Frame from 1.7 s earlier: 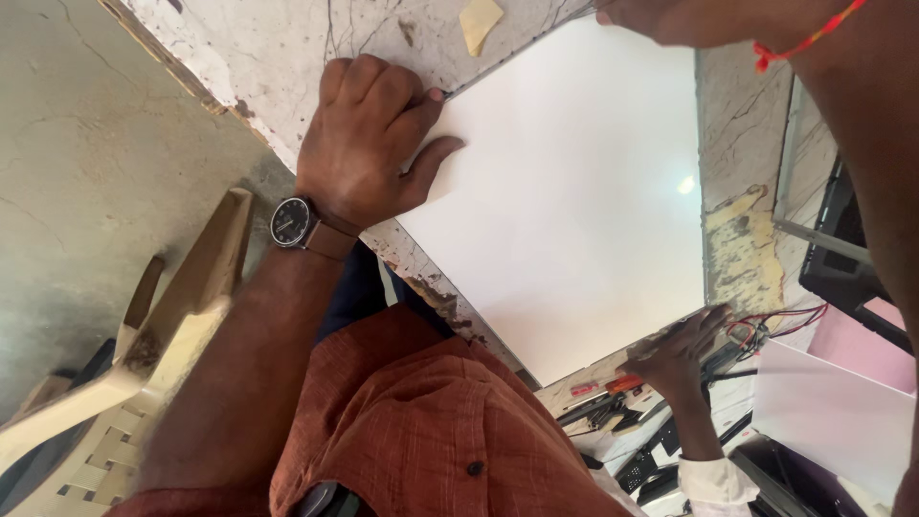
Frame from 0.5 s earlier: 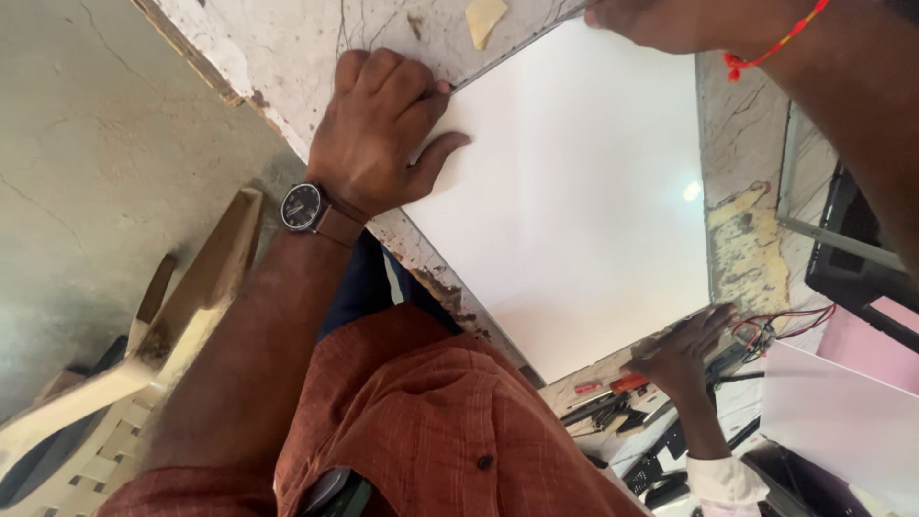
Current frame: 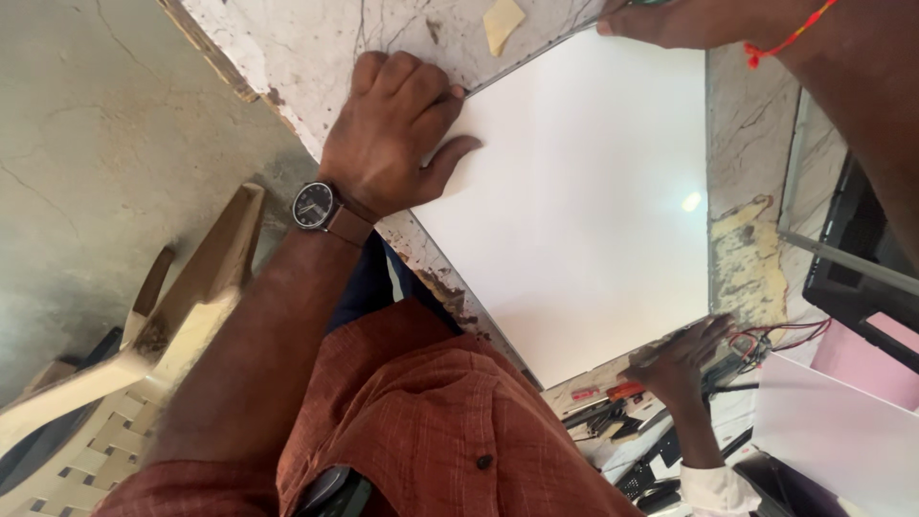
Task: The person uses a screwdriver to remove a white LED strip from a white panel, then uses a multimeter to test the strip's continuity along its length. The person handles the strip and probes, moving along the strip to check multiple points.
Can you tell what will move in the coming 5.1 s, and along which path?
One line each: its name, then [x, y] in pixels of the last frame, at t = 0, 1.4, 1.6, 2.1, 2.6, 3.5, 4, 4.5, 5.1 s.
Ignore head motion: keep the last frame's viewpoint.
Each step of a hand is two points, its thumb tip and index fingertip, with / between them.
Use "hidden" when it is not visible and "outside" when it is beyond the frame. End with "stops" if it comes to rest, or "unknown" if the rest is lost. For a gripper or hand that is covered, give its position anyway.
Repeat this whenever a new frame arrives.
green-handled screwdriver: hidden [636, 90] [633, 95] [615, 101] [622, 104] [562, 95] [566, 117] [568, 127] [527, 151]
left hand: [468, 141]/[451, 107] [479, 164]/[454, 119] [460, 171]/[414, 114] [454, 170]/[321, 117] [446, 176]/[371, 111] [426, 180]/[337, 136] [452, 205]/[331, 150] [461, 211]/[345, 141] [476, 225]/[335, 144]

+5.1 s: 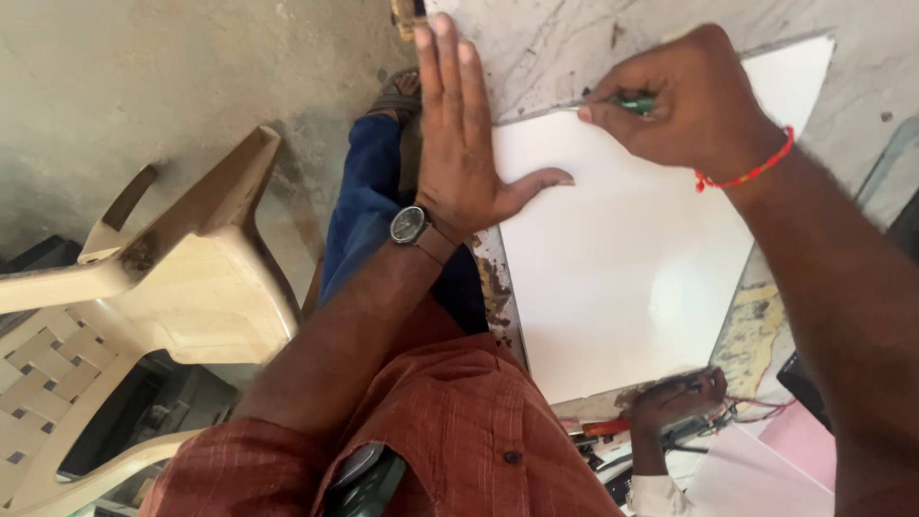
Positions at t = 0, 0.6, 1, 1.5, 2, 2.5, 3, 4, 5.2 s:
green-handled screwdriver: [625, 102] [619, 97] [646, 103] [680, 116] [654, 113] stops
left hand: [554, 178]/[459, 52] [564, 172]/[462, 54] [561, 151]/[468, 60] [546, 150]/[506, 76] [546, 150]/[507, 79] stops
right hand: [589, 112]/[600, 101] [585, 113]/[592, 103] [614, 102]/[620, 98] [645, 94]/[648, 91] [625, 107]/[631, 100] [619, 102]/[623, 95] [625, 101]/[626, 94] [619, 102]/[622, 96] [617, 100]/[620, 94]

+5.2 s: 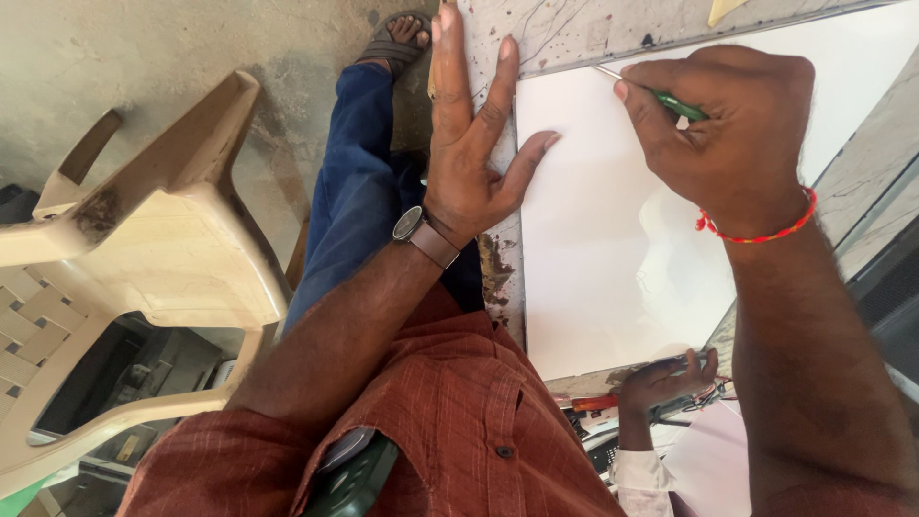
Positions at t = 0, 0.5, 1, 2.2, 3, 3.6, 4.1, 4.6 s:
green-handled screwdriver: [666, 99] [652, 99] [632, 94] [634, 72] [629, 53] [575, 55] [724, 112] [620, 188]
left hand: [547, 133]/[507, 58] [545, 135]/[506, 65] [548, 132]/[506, 61] [538, 115]/[495, 41] [537, 116]/[497, 37] [540, 113]/[494, 32] [530, 130]/[498, 51] [510, 111]/[519, 82]
right hand: [628, 83]/[633, 77] [622, 92]/[631, 89] [607, 93]/[612, 87] [584, 64]/[591, 55] [581, 68]/[585, 59] [542, 71]/[541, 56] [685, 103]/[697, 82] [618, 166]/[643, 147]

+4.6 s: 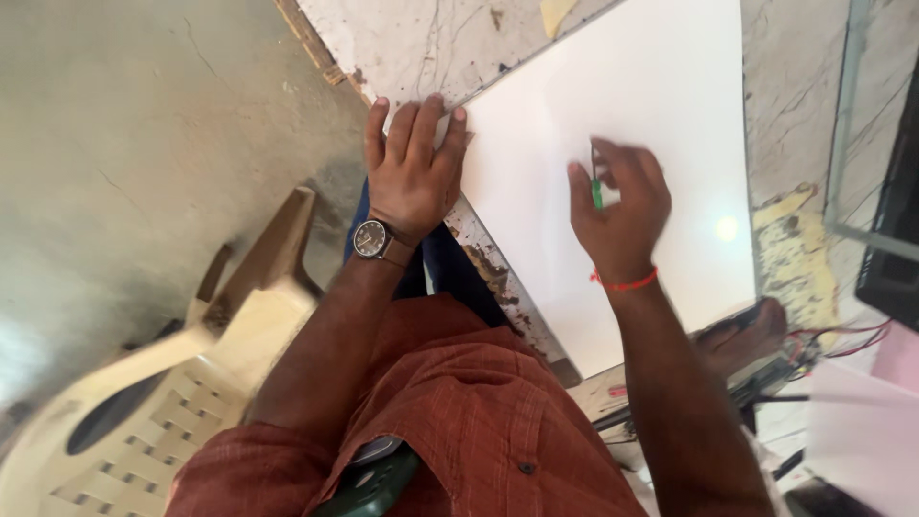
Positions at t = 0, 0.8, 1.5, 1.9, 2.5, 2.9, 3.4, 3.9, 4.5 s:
white rectangular panel: [620, 180] [620, 180] [620, 180] [620, 180] [620, 180] [620, 180] [620, 180] [660, 209] [689, 199]
green-handled screwdriver: [596, 187] [628, 184] [764, 13] [757, 6] [778, 36] [791, 118] [770, 141] [807, 196] [838, 186]
left hand: [460, 134]/[460, 108] [514, 121]/[485, 96] outside outside outside [695, 9]/outside [675, 23]/outside [719, 35]/outside [699, 93]/outside
right hand: [577, 165]/[593, 144] [746, 77]/[798, 52] [735, 19]/[747, 7] [726, 13]/outside [755, 29]/[769, 17] [734, 118]/[770, 128] [710, 140]/[749, 150] [740, 188]/[783, 186] [750, 330]/[785, 356]

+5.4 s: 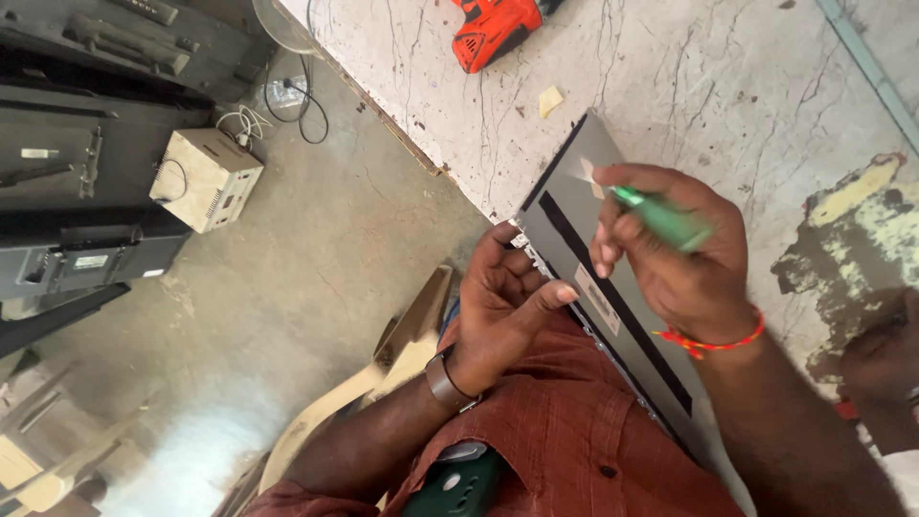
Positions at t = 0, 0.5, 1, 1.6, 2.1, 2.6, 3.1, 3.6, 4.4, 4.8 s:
white rectangular panel: [617, 294] [589, 288] [583, 301] [570, 312] [565, 309] [538, 326] [522, 321] [496, 324] [500, 328] [483, 330]
green-handled screwdriver: [649, 213] [632, 192] [635, 178] [642, 179] [642, 171] [668, 165] [662, 160] [663, 172] [634, 135] [657, 139]
left hand: [567, 287]/[531, 218] [564, 288]/[499, 186] [569, 291]/[515, 187] [570, 295]/[522, 188] [569, 288]/[524, 184] [561, 286]/[512, 174] [547, 280]/[513, 165] [536, 270]/[497, 167] [537, 272]/[501, 171] [529, 260]/[502, 173]
right hand: [635, 228]/[614, 189] [599, 206]/[582, 199] [586, 197]/[577, 199] [586, 200]/[576, 203] [587, 189]/[575, 194] [617, 174]/[604, 174] [609, 174]/[603, 178] [599, 175]/[598, 168] [588, 156]/[579, 166] [602, 160]/[595, 164]

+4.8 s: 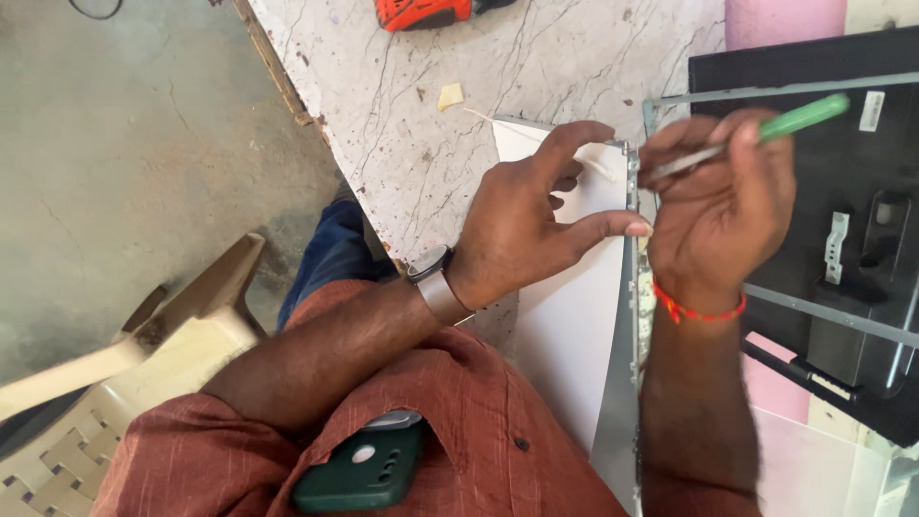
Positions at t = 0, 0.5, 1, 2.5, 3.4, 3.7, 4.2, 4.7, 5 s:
white rectangular panel: [577, 316] [631, 300] [672, 266] [761, 374] stops
green-handled screwdriver: [768, 129] [724, 341] [873, 290] hidden [780, 345] stops
thin white LED strip: [534, 138] [633, 153] [563, 192] [647, 272] [700, 307] [751, 323] [718, 369] [662, 364] [674, 364]
left hand: [640, 236]/[607, 127] [642, 161]/[642, 145] [610, 128]/[594, 119] [618, 311]/[612, 307] [508, 361]/[527, 333] [619, 367]/[649, 335] [640, 384]/[647, 351] [578, 382]/[583, 352] [589, 381]/[594, 352]
right hand: [758, 138]/[722, 141] [673, 345]/[706, 364] [769, 298]/[815, 308] [690, 272]/[676, 228] [857, 283]/[849, 280] [852, 330]/[848, 325] [874, 383]/[856, 343] [801, 353]/[798, 339] [809, 352]/[809, 351]

